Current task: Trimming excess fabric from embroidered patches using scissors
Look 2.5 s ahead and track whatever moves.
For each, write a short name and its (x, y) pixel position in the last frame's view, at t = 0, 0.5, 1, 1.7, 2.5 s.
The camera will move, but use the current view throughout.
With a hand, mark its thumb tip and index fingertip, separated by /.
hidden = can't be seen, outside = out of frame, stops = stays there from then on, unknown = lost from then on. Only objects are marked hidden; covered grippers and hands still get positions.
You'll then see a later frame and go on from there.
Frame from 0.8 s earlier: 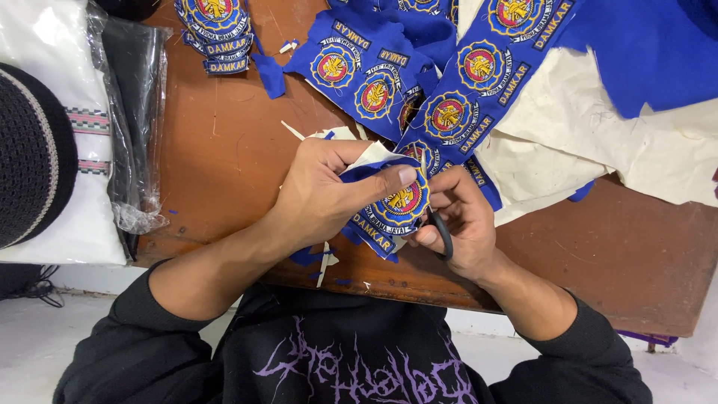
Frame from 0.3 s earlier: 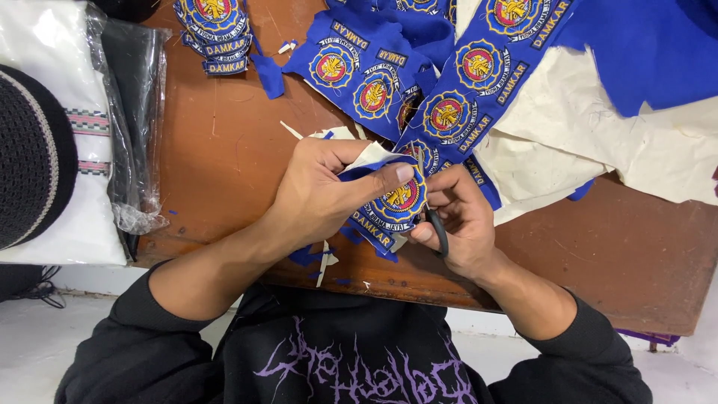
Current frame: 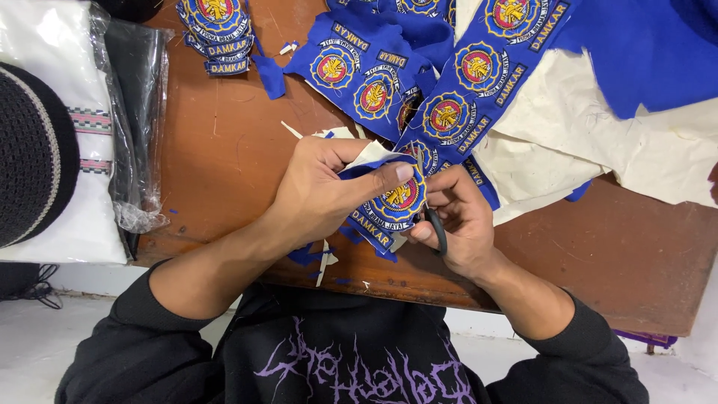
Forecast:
black-handled scissors: (431, 210) (430, 209) (432, 186) (445, 198) (483, 157)
blue fabric piece with embroidered patch: (388, 200) (387, 200) (393, 205) (408, 237) (407, 165)
left hand: (408, 170)/(383, 194) (407, 170)/(387, 193) (405, 177)/(409, 174) (425, 224)/(414, 233) (417, 142)/(419, 139)
right hand: (418, 229)/(422, 197) (416, 230)/(425, 199) (417, 215)/(428, 179) (423, 208)/(445, 160) (445, 173)/(473, 142)

